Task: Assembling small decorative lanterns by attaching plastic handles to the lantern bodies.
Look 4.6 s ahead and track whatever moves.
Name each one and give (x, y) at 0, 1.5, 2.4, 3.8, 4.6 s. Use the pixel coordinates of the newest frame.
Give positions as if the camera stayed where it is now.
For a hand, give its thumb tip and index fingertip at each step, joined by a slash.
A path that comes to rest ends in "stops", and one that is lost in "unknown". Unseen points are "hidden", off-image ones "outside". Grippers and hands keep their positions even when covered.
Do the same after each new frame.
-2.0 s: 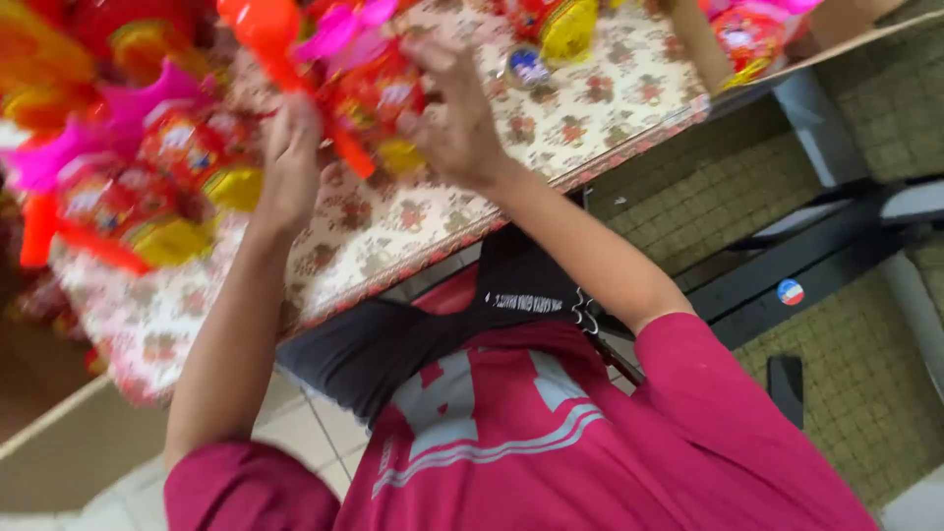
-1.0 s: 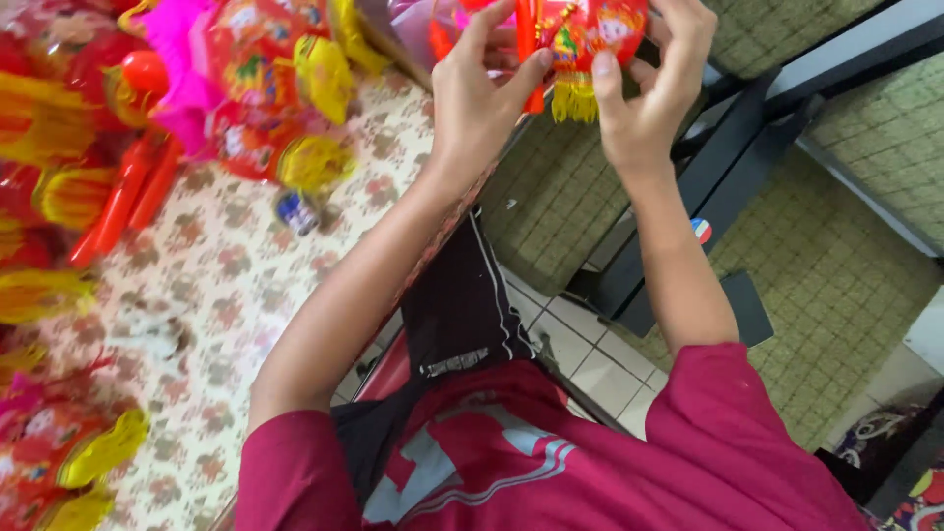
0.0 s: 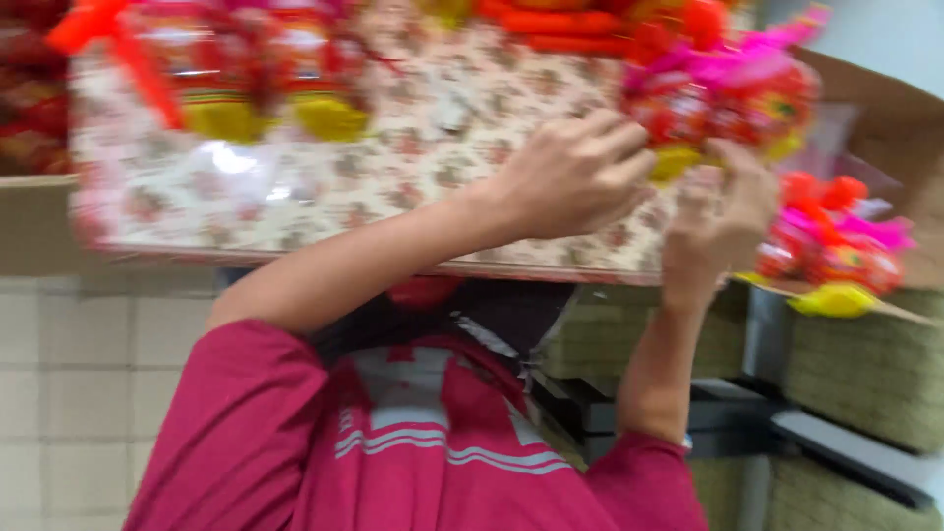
red lantern with pink top and yellow fringe: (314, 56) (505, 90) (548, 99) (578, 138) (578, 138)
orange-red plastic handle tube: hidden (304, 57) (417, 72) (420, 110) (443, 144)
small orange-red handle cap: hidden (342, 48) hidden (455, 93) (472, 140)
left hand: (651, 185)/(632, 168) (343, 125)/(309, 73) (430, 75)/(421, 16) (440, 119)/(429, 79) (458, 159)/(443, 132)
right hand: (714, 169)/(713, 145) (532, 111)/(526, 35) (541, 139)/(566, 76) (435, 177)/(439, 139) (455, 159)/(473, 129)

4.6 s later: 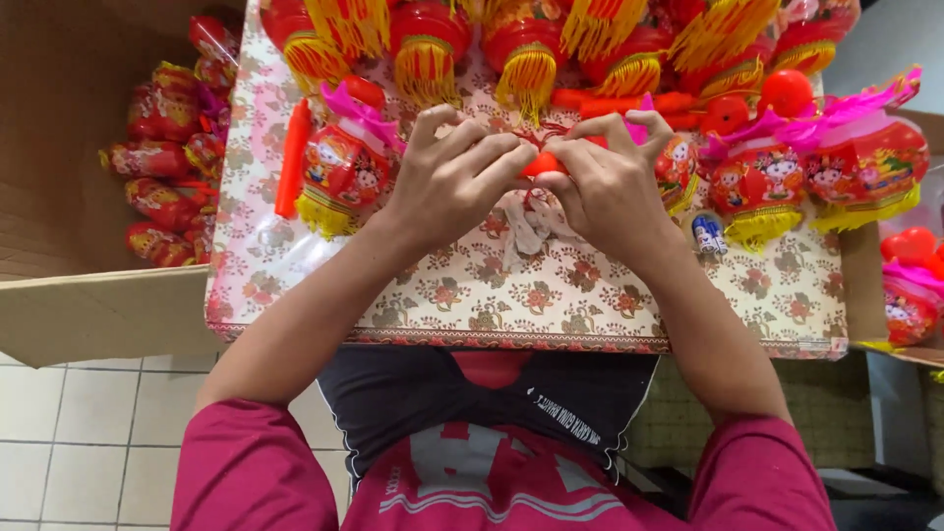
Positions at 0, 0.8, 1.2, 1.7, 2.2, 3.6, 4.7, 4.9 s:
orange-red plastic handle tube: (524, 165) (511, 160) (509, 166) (501, 149) (511, 157) (501, 153) (503, 138) (508, 152)
small orange-red handle cap: (552, 165) (560, 167) (559, 167) (548, 151) (544, 154) (549, 150) (511, 158) (512, 155)
left hand: (544, 180)/(530, 152) (538, 178)/(533, 144) (545, 193)/(525, 142) (526, 160)/(515, 135) (521, 162)/(519, 136) (521, 161)/(506, 157) (517, 145)/(519, 119) (526, 158)/(520, 138)
right hand: (536, 181)/(550, 155) (547, 182)/(557, 151) (534, 183)/(546, 140) (537, 160)/(538, 122) (552, 153)/(551, 132) (544, 145)/(553, 138) (515, 203)/(511, 182) (646, 171)/(647, 165)

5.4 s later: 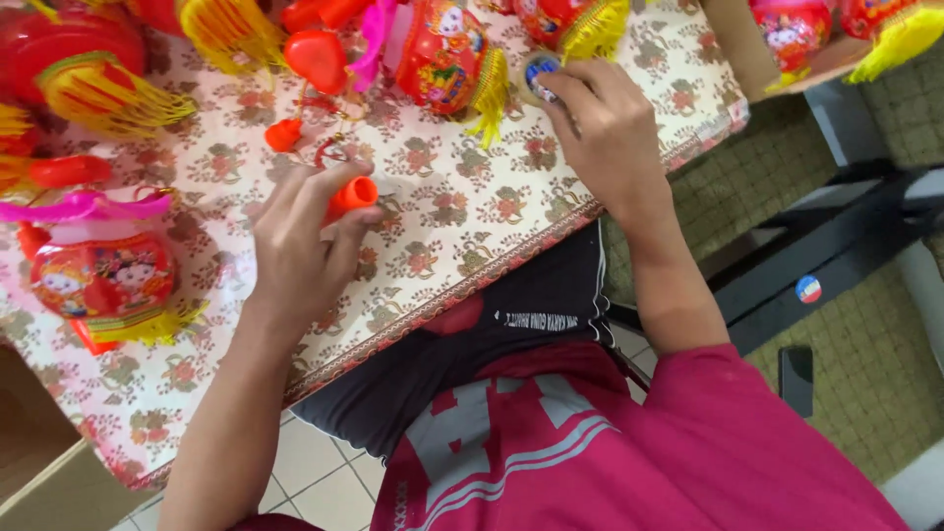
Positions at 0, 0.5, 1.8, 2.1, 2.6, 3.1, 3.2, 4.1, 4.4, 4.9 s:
orange-red plastic handle tube: (345, 198) (333, 207) (353, 217) (350, 205) (368, 218) (330, 207) (290, 205) (195, 181) (172, 177) (221, 170)
small orange-red handle cap: (283, 134) (283, 134) (283, 134) (283, 134) (283, 134) (283, 134) (283, 134) (282, 143) (282, 146) (286, 86)
blue and white battery: (550, 72) (550, 72) (550, 72) (550, 72) (550, 72) (425, 168) (339, 201) (190, 176) (181, 145) (249, 140)
left hand: (376, 204)/(363, 172) (364, 213)/(356, 168) (384, 221)/(377, 184) (377, 210)/(359, 185) (381, 211)/(379, 198) (381, 214)/(337, 187) (348, 204)/(300, 180) (235, 170)/(197, 140) (192, 165)/(154, 120) (268, 159)/(212, 121)
right hand: (542, 96)/(545, 79) (530, 99)/(536, 75) (377, 239)/(363, 214) (493, 124)/(495, 106) (517, 109)/(543, 70) (448, 189)/(458, 170) (351, 208)/(384, 187) (260, 209)/(212, 160) (254, 142)/(249, 135) (282, 103)/(249, 93)

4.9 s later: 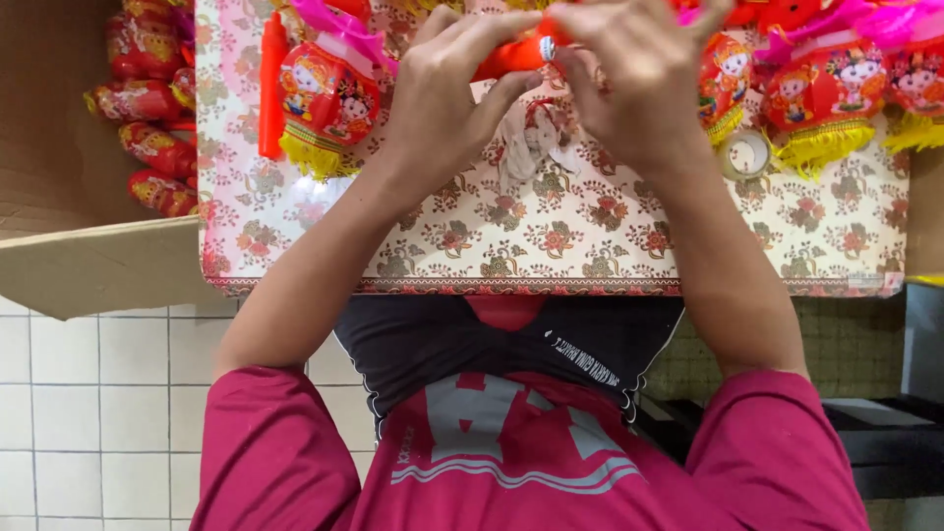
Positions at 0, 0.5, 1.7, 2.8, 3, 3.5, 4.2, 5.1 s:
orange-red plastic handle tube: (504, 59) (523, 52) (529, 43) (494, 17) (497, 9) (504, 17) (509, 27) (520, 39)
small orange-red handle cap: (555, 30) (544, 49) (566, 41) (580, 23) (591, 15) (596, 24) stops
left hand: (544, 73)/(534, 16) (528, 74)/(531, 16) (514, 49)/outside (491, 5)/outside outside (498, 17)/outside (474, 35)/outside (489, 21)/(481, 77)
right hand: (559, 39)/(553, 15) (551, 46)/(549, 34) (576, 36)/(570, 13) (586, 30)/outside (599, 26)/outside (608, 26)/outside (620, 26)/outside (609, 33)/outside

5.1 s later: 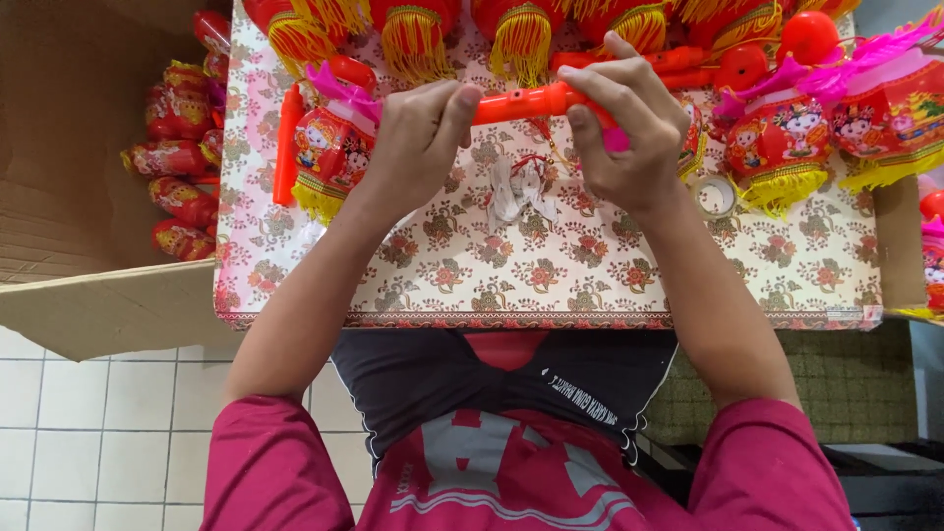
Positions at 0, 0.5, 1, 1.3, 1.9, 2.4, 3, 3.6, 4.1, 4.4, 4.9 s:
red lantern with pink top and yellow fringe: (681, 130) (681, 130) (681, 130) (681, 130) (681, 130) (681, 130) (681, 130) (640, 116) (627, 97) (593, 94) (610, 90)
orange-red plastic handle tube: (499, 106) (502, 108) (491, 116) (493, 116) (489, 117) (504, 122) (516, 121) (503, 104) (478, 64) (460, 55) (462, 65)
small orange-red handle cap: (566, 97) (548, 105) (541, 105) (539, 110) (538, 115) (549, 117) (551, 114) (530, 80) (500, 27) (480, 13) (481, 33)
left hand: (472, 93)/(470, 136) (488, 104)/(491, 97) (520, 134)/(506, 74) (505, 133)/(490, 109) (516, 131)/(485, 103) (520, 136)/(502, 107) (523, 138)/(510, 100) (496, 130)/(513, 99) (477, 95)/(493, 57) (459, 87)/(476, 38) (462, 84)/(481, 66)
right hand: (571, 101)/(570, 70) (551, 108)/(552, 82) (540, 111)/(544, 91) (529, 119)/(535, 96) (529, 119)/(536, 101) (535, 114)/(542, 111) (538, 111)/(547, 102) (608, 154)/(644, 48) (644, 57)/(672, 20) (611, 78)/(647, 15) (632, 71)/outside

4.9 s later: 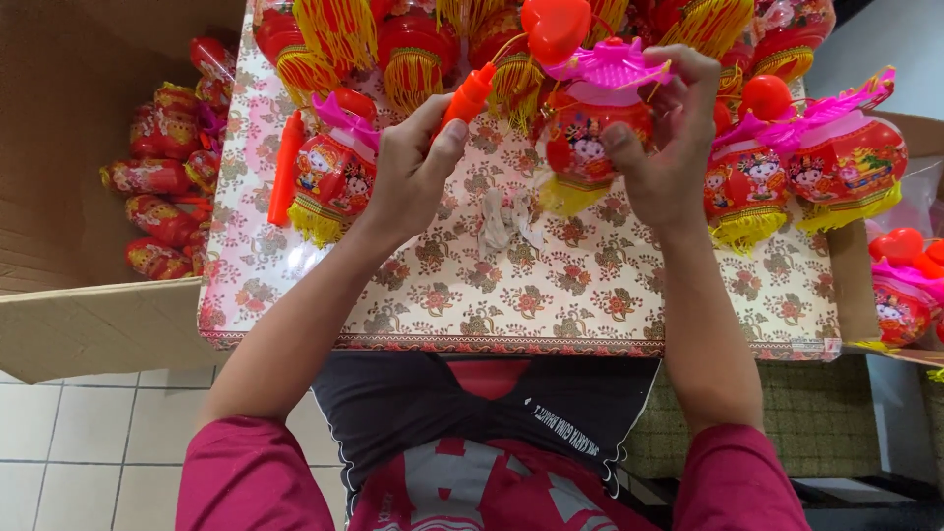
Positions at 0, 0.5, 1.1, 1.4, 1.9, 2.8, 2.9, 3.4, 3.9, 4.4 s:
red lantern with pink top and yellow fringe: (597, 136) (627, 140) (650, 150) stops
orange-red plastic handle tube: (462, 106) (479, 148) (509, 163) (499, 171) (501, 163) (491, 182) (495, 172) (493, 173) (492, 169) (473, 197)
small orange-red handle cap: (481, 80) (511, 140) (531, 162) (528, 168) (529, 160) (514, 176) (520, 169) (523, 167) (525, 167) (512, 184)
left hand: (462, 123)/(478, 108) (495, 168)/(474, 141) (516, 169)/(504, 155) (496, 162)/(485, 172) (503, 164)/(492, 150) (496, 175)/(491, 197) (500, 171)/(506, 165) (495, 160)/(503, 162) (508, 178)/(510, 164) (486, 174)/(494, 194)
right hand: (616, 121)/(650, 62) (586, 164)/(621, 68) (520, 170)/(531, 155) (511, 182)/(525, 157) (511, 172)/(524, 148) (505, 184)/(507, 164) (505, 179)/(516, 158) (516, 171)/(520, 154) (514, 170)/(520, 151) (504, 194)/(507, 168)

